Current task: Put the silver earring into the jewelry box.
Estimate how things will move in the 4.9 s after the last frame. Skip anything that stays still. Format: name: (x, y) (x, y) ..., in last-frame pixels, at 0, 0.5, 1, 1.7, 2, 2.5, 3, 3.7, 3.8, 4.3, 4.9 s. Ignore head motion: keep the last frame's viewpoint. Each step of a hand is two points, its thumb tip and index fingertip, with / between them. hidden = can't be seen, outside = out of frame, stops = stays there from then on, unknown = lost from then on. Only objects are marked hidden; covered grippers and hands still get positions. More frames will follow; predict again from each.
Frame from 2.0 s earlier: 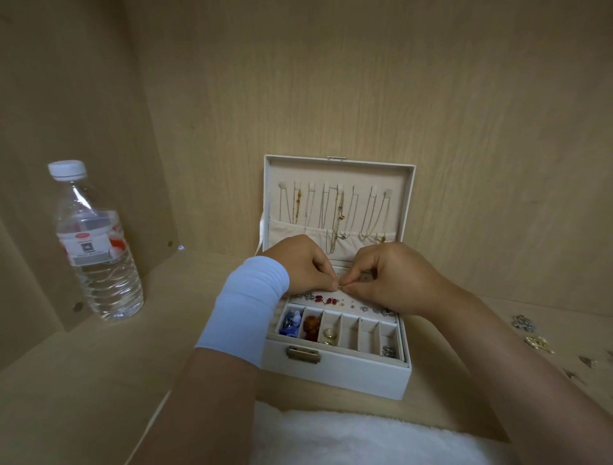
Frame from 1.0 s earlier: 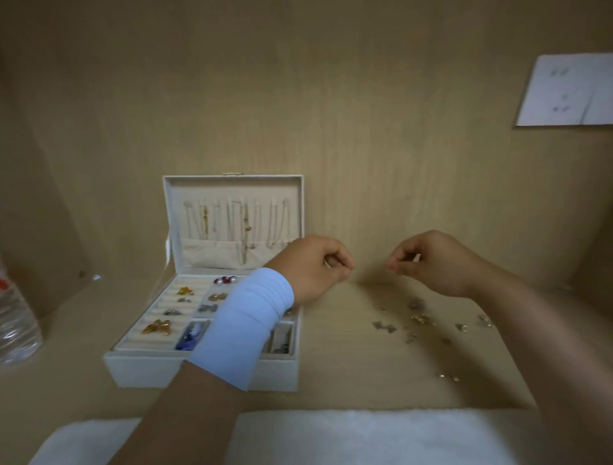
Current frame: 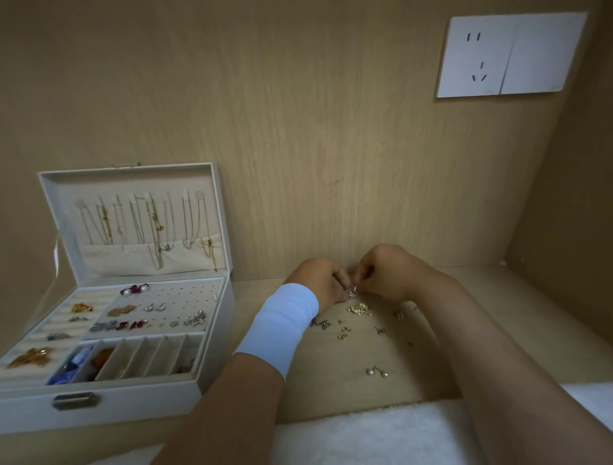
dark silver earrings: (351, 290) (290, 250) (155, 302) (141, 362) stops
silver hoop earring: hidden hidden hidden hidden hidden hidden hidden hidden hidden (164, 251) (155, 281)
left hand: (346, 295)/(350, 287) (295, 261)/(297, 250) (148, 317)/(151, 298) (127, 341)/(137, 337) (138, 329)/(148, 328) (292, 288)/(299, 290) (308, 298)/(312, 303) (286, 259)/(286, 271) (276, 254)/(277, 262) (167, 252)/(173, 257) (123, 254)/(130, 254)
right hand: (361, 288)/(360, 290) (303, 250)/(297, 247) (171, 298)/(167, 297) (137, 347)/(132, 345) (148, 313)/(148, 320) (318, 293)/(313, 296) (315, 309)/(318, 305) (301, 266)/(295, 268) (286, 263)/(282, 263) (171, 254)/(166, 246) (164, 283)/(156, 277)

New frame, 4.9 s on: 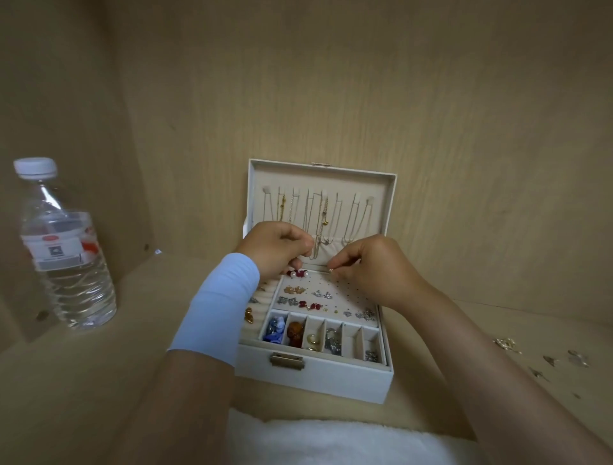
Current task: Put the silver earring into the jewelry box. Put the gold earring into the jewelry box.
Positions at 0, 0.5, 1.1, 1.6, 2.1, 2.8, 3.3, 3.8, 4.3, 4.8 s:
silver hoop earring: (330, 270) (311, 272) (317, 272) (315, 272) hidden hidden hidden (321, 277) stops
silver hoop earring: hidden hidden hidden hidden (323, 242) (325, 272) (326, 273) (329, 278) stops
left hand: (308, 241)/(314, 243) (301, 233)/(305, 242) (308, 237)/(312, 245) (308, 238)/(312, 245) (326, 235)/(324, 243) (323, 274)/(326, 274) (321, 274)/(324, 273) (324, 260)/(330, 262) (479, 311)/(482, 313) (504, 343)/(507, 340)
right hand: (332, 274)/(327, 267) (311, 274)/(308, 269) (319, 275)/(315, 270) (319, 275)/(314, 273) (318, 256)/(319, 239) (325, 273)/(327, 270) (327, 275)/(331, 275) (343, 256)/(337, 266) (503, 315)/(496, 313) (508, 344)/(504, 338)

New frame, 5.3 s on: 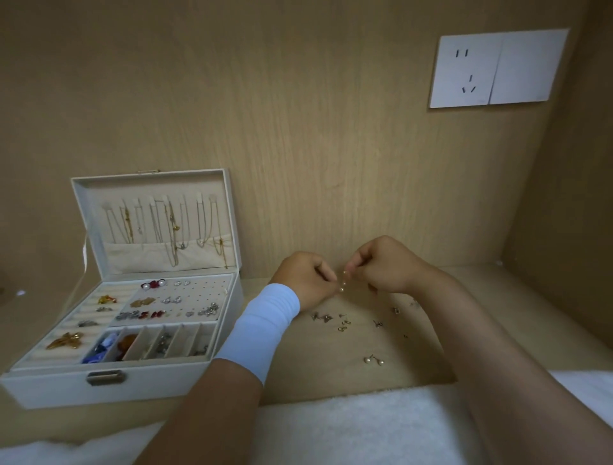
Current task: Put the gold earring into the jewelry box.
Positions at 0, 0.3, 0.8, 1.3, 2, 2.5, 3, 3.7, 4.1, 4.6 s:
gold earring: (345, 280) (304, 269) (213, 255) (197, 276) (193, 283) stops
gold earring: (340, 289) (291, 276) hidden hidden hidden (183, 239) (196, 243) (205, 278) stops
left hand: (335, 283)/(336, 283) (294, 263)/(296, 267) (189, 252)/(194, 252) (173, 257)/(177, 259) (173, 254)/(177, 255) (180, 235)/(184, 237) (184, 242)/(191, 248) (194, 278)/(193, 280) stops
right hand: (357, 273)/(348, 278) (308, 262)/(309, 260) (212, 251)/(212, 251) (192, 279)/(192, 276) (188, 278)/(189, 282) (178, 252)/(178, 235) (195, 244)/(192, 239) (208, 275)/(204, 275) (202, 276)/(202, 278) (200, 277)/(208, 275)

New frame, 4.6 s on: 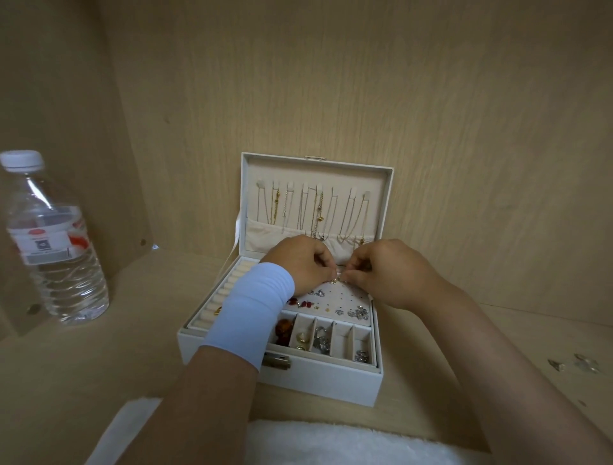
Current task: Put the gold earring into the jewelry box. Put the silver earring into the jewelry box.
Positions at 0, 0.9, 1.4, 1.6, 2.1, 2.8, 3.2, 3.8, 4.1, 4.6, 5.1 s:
pale silver earrings: (585, 363) (585, 363) (585, 363) (585, 363) (563, 356) (517, 309) (397, 294) (338, 318) (342, 347) stops
left hand: (334, 270)/(335, 273) (407, 260)/(409, 260) (569, 348)/(576, 353) (576, 360)/(583, 359) (569, 361)/(575, 355) (500, 314)/(516, 311) (378, 290)/(388, 280) (332, 311)/(341, 293) (346, 329)/(353, 311) (438, 314)/(439, 314) (465, 343)/(472, 342)
right hand: (342, 273)/(348, 274) (440, 258)/(436, 262) (600, 345)/(573, 334) (596, 362)/(555, 339) (575, 345)/(557, 339) (529, 306)/(516, 304) (409, 295)/(402, 284) (344, 334)/(340, 326) (360, 321)/(356, 322) (463, 306)/(456, 311) (487, 360)/(477, 352)

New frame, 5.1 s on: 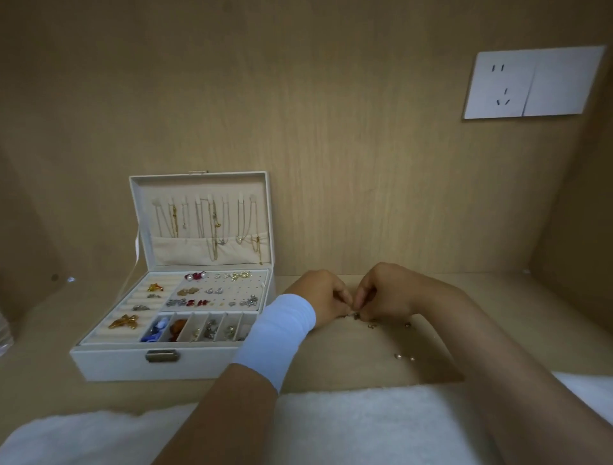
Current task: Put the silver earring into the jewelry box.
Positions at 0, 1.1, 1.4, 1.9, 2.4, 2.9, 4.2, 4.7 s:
silver bow earring: (355, 315) (253, 267) (224, 253) (198, 253) (206, 250) (237, 277) (236, 291) (236, 291)
silver bow earring: (347, 314) hidden hidden hidden hidden hidden (225, 242) (242, 285)
left hand: (347, 309)/(353, 307) (263, 256)/(261, 268) (208, 262)/(211, 265) (198, 257)/(200, 258) (207, 255)/(210, 259) (217, 260)/(219, 261) (224, 246)/(229, 249) (238, 288)/(241, 285)
right hand: (362, 319)/(354, 313) (291, 274)/(287, 270) (219, 256)/(216, 242) (198, 254)/(188, 245) (208, 249)/(203, 247) (236, 278)/(234, 276) (227, 250)/(228, 244) (243, 287)/(247, 283)

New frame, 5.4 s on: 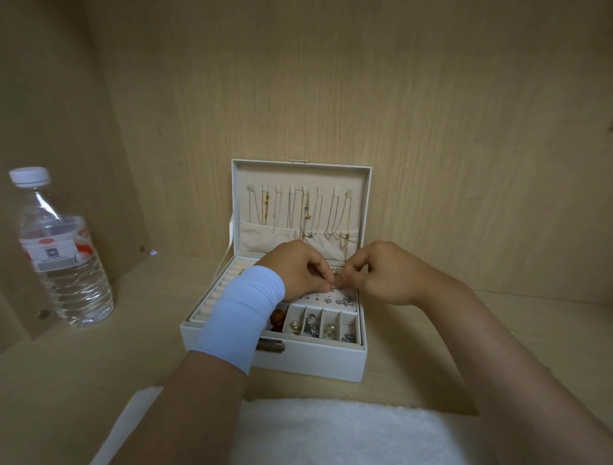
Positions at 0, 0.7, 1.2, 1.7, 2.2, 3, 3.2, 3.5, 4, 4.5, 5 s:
small silver stud earring: (509, 335) (509, 335) (509, 335) (509, 335) (504, 330) (492, 303) (488, 311) (489, 308) (413, 260) (368, 244) (326, 229)
left hand: (330, 286)/(335, 281) (329, 283)/(336, 279) (334, 281)/(336, 279) (445, 282)/(448, 278) (498, 329)/(508, 333) (496, 308)/(501, 301) (491, 313)/(503, 311) (491, 312)/(498, 311) (414, 263)/(415, 264) (337, 235)/(338, 239) (322, 234)/(326, 235)
right hand: (339, 276)/(337, 285) (337, 287)/(335, 286) (339, 283)/(340, 284) (476, 286)/(469, 289) (518, 341)/(502, 333) (510, 305)/(507, 311) (507, 339)/(505, 332) (507, 334)/(509, 335) (426, 272)/(422, 265) (339, 239)/(336, 219) (329, 236)/(330, 229)

